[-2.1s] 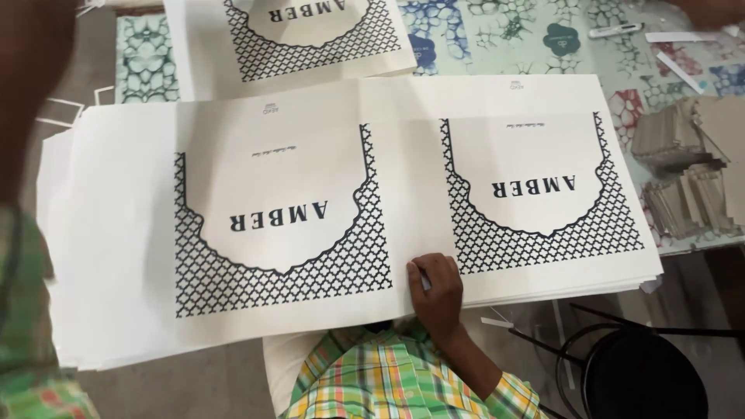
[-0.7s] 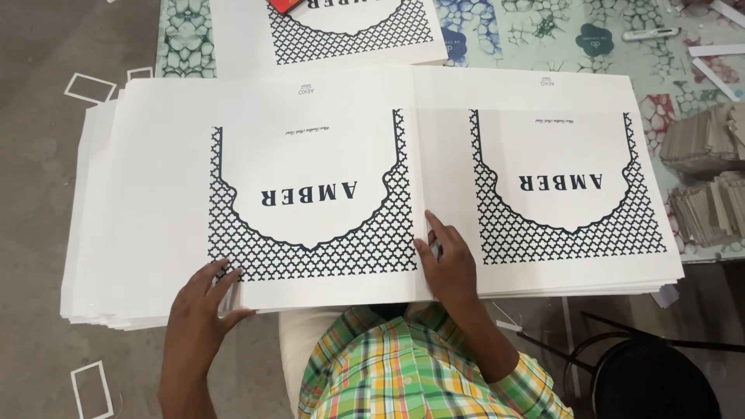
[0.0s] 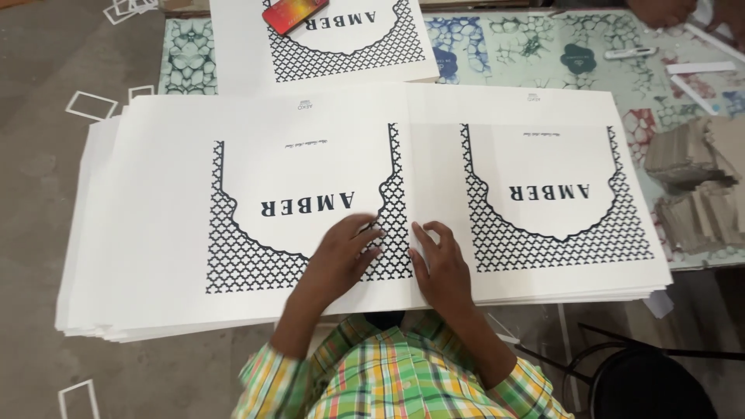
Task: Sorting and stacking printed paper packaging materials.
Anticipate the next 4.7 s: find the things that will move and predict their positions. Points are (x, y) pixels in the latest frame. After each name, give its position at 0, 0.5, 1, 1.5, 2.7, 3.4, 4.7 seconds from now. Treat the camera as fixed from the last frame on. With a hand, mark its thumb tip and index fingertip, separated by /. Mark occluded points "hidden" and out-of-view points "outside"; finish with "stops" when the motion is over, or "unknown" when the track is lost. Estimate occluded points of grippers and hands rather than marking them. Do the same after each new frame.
left hand: (375, 250)/(374, 233) (393, 222)/(400, 213) (392, 223)/(398, 215) (389, 218)/(393, 209) (388, 214)/(394, 207) stops
right hand: (412, 251)/(416, 224) (409, 246)/(423, 243) (415, 240)/(420, 244) (425, 236)/(423, 231) (441, 307)/(433, 308) (478, 295)/(475, 288) (476, 301)/(475, 300)

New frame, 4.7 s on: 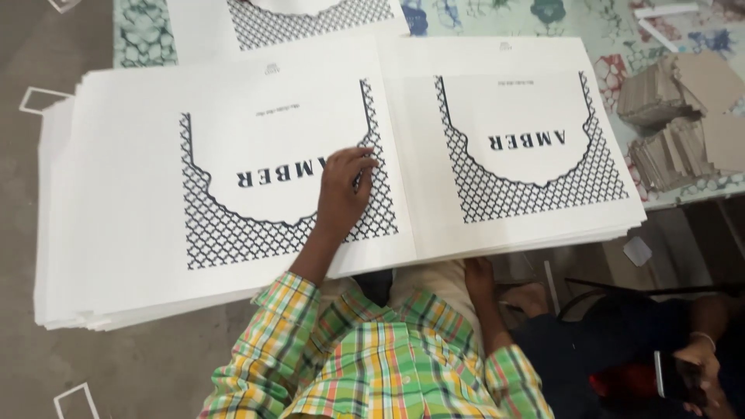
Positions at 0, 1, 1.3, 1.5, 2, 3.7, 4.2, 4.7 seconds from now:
white AMBER printed paper sheet: (289, 17) (289, 17) (289, 17) (289, 17) (289, 17) (289, 17) outside outside
left hand: (368, 170)/(372, 165) (362, 160)/(366, 154) (360, 158)/(365, 152) (359, 157)/(364, 151) (359, 155)/(363, 148) (371, 110)/(364, 115) (359, 95)/(359, 103) (369, 98)/(364, 100)
right hand: (465, 257)/(465, 256) (343, 277)/(329, 270) (332, 278)/(319, 270) (346, 273)/(334, 266) (326, 287)/(319, 278) (349, 9)/outside unknown

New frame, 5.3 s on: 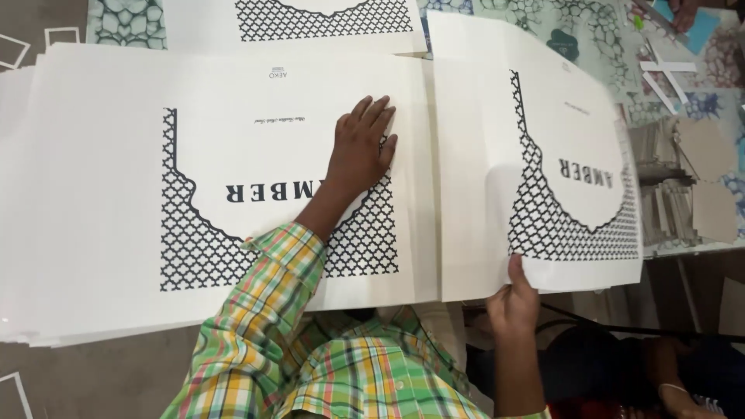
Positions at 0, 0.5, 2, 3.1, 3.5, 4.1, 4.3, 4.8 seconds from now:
white AMBER printed paper sheet: (538, 166) (513, 177) (505, 178) stops
right hand: (517, 258)/(514, 245) (500, 264)/(492, 251) (486, 267)/(480, 254) (485, 267)/(478, 255) (485, 265)/(476, 255) (464, 279)/(458, 286) stops

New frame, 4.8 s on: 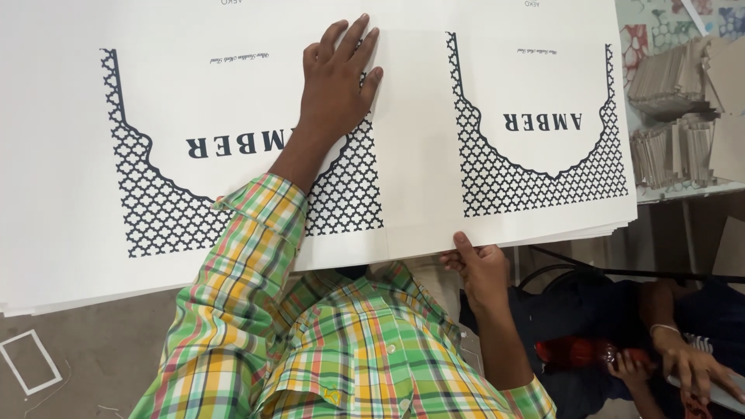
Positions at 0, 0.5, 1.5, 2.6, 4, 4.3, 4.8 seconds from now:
left hand: (377, 72)/(372, 32) (373, 72)/(368, 32) (383, 79)/(382, 41) (389, 69)/(384, 20) (352, 148)/(360, 128) outside outside
right hand: (460, 234)/(454, 243) (421, 252)/(428, 245) (388, 254)/(394, 217) stops

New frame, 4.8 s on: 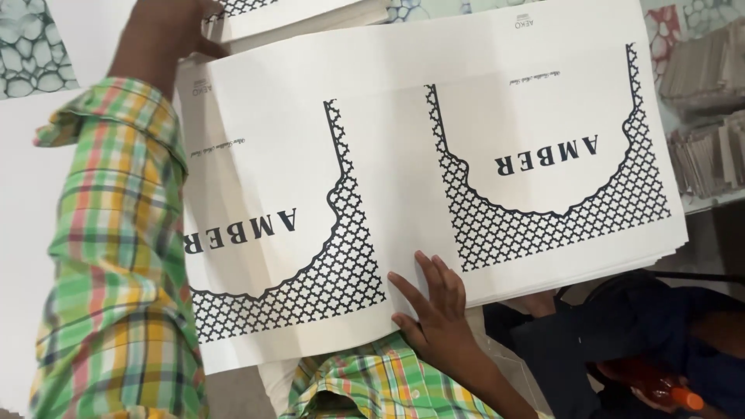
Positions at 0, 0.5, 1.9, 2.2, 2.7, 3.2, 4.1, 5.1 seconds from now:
white AMBER printed paper sheet: (227, 17) (227, 40) (155, 95) (181, 251) (181, 306) (170, 310) (159, 313) (160, 329)
left hand: (215, 45)/(211, 8) (206, 22)/(192, 15) outside (202, 358)/(212, 323) (250, 368)/(205, 347) (245, 361)/(211, 339) (213, 359)/(209, 336) (251, 320)/(245, 303)
right hand: (394, 316)/(393, 277) (392, 314)/(390, 277) (394, 313)/(390, 278) (446, 283)/(436, 257) (408, 311)/(431, 263) (400, 309)/(425, 264) (384, 342)/(397, 295) (352, 294)/(353, 259)

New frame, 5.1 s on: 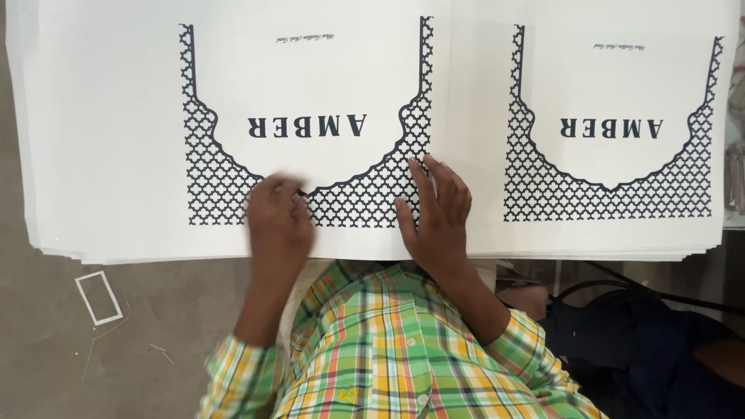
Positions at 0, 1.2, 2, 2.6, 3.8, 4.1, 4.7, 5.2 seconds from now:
white AMBER printed paper sheet: (265, 122) (278, 123) (273, 127) (278, 124) (277, 121) (283, 123) (295, 122) (287, 118)
left hand: (298, 203)/(297, 185) (413, 94)/(400, 43) (392, 129)/(382, 88) (429, 89)/(421, 43) (439, 41)/outside (413, 28)/outside (407, 21)/outside (346, 10)/outside
right hand: (400, 203)/(413, 164) (399, 201)/(437, 157) (431, 216)/(445, 173) (412, 199)/(424, 164) (418, 195)/(429, 164) (431, 191)/(450, 155) (411, 218)/(424, 172) (361, 232)/(352, 194)

